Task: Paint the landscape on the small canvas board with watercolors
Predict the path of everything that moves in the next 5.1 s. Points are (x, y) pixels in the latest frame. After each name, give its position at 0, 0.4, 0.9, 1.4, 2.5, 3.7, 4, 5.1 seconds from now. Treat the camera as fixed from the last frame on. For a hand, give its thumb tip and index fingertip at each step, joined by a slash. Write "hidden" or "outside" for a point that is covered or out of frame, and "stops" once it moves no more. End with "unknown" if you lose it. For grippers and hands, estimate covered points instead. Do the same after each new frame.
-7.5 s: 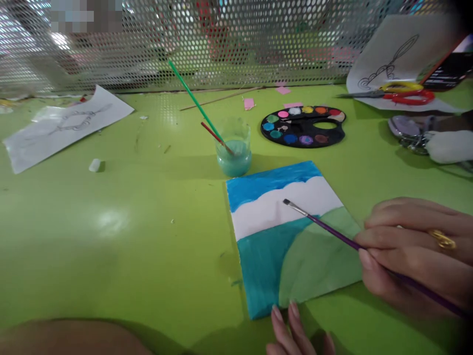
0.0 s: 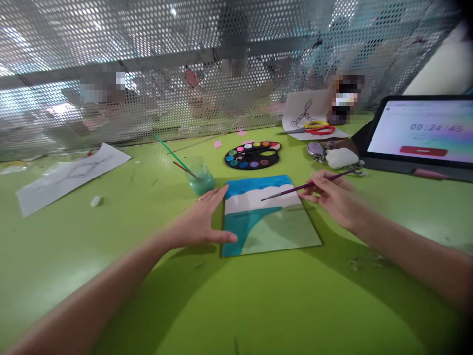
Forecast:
purple-handled paintbrush: (307, 185) (300, 181) (300, 172) (323, 171) (323, 174) (336, 169) (334, 171) (337, 167)
right hand: (311, 176)/(316, 183) (301, 172)/(306, 180) (294, 164)/(303, 172) (315, 163)/(326, 176) (311, 170)/(319, 181) (322, 163)/(332, 176) (319, 166)/(329, 179) (324, 162)/(333, 174)

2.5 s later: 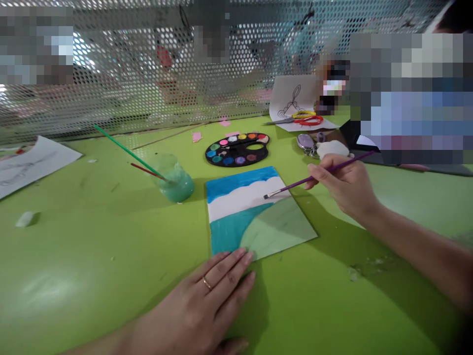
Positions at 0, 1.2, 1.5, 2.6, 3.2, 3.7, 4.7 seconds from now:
purple-handled paintbrush: (321, 174) (337, 167) (334, 170) (337, 164) (353, 155) (347, 158) (325, 168)
left hand: (249, 338)/(257, 279) (242, 332)/(257, 277) (239, 332)/(256, 278) (242, 333)/(258, 278) (240, 334)/(255, 279) (249, 338)/(257, 278) (250, 339)/(259, 283)
right hand: (308, 169)/(317, 180) (321, 160)/(331, 175) (318, 164)/(328, 179) (322, 159)/(331, 173) (335, 149)/(344, 164) (331, 152)/(339, 167) (319, 156)/(328, 172)

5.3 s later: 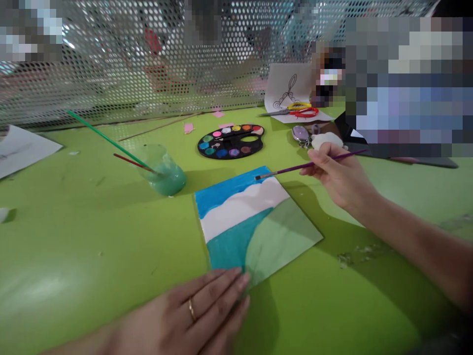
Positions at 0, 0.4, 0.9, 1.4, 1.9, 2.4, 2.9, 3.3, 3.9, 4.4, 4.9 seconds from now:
purple-handled paintbrush: (310, 165) (305, 172) (302, 196) (313, 203) (311, 217) (316, 217) (328, 210) (300, 241) (312, 233) (313, 238) (308, 229)
left hand: (230, 337)/(248, 308) (225, 324)/(240, 298) (225, 327)/(242, 298) (227, 329)/(243, 297) stops
right hand: (308, 153)/(321, 162) (296, 171)/(304, 170) (286, 201)/(297, 201) (294, 203)/(304, 209) (296, 210)/(302, 216) (299, 206)/(307, 214) (304, 201)/(313, 211) (294, 236)/(293, 243) (300, 226)/(306, 236) (301, 223)/(307, 235) (301, 217)/(304, 230)

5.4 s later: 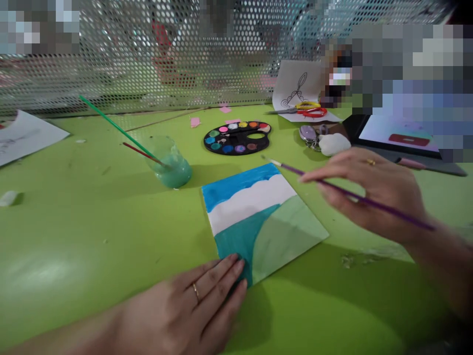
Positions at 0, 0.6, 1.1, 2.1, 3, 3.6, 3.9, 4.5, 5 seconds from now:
purple-handled paintbrush: (344, 192) (275, 173) (251, 190) (281, 179) (310, 178) (337, 173) (336, 170) (268, 197) (298, 191)
right hand: (317, 188)/(303, 182) (245, 174)/(270, 177) (222, 196)/(247, 191) (252, 182)/(273, 182) (283, 180)/(310, 178) (313, 169)/(337, 173) (307, 166)/(332, 171) (235, 202)/(258, 202) (266, 191)/(286, 195)

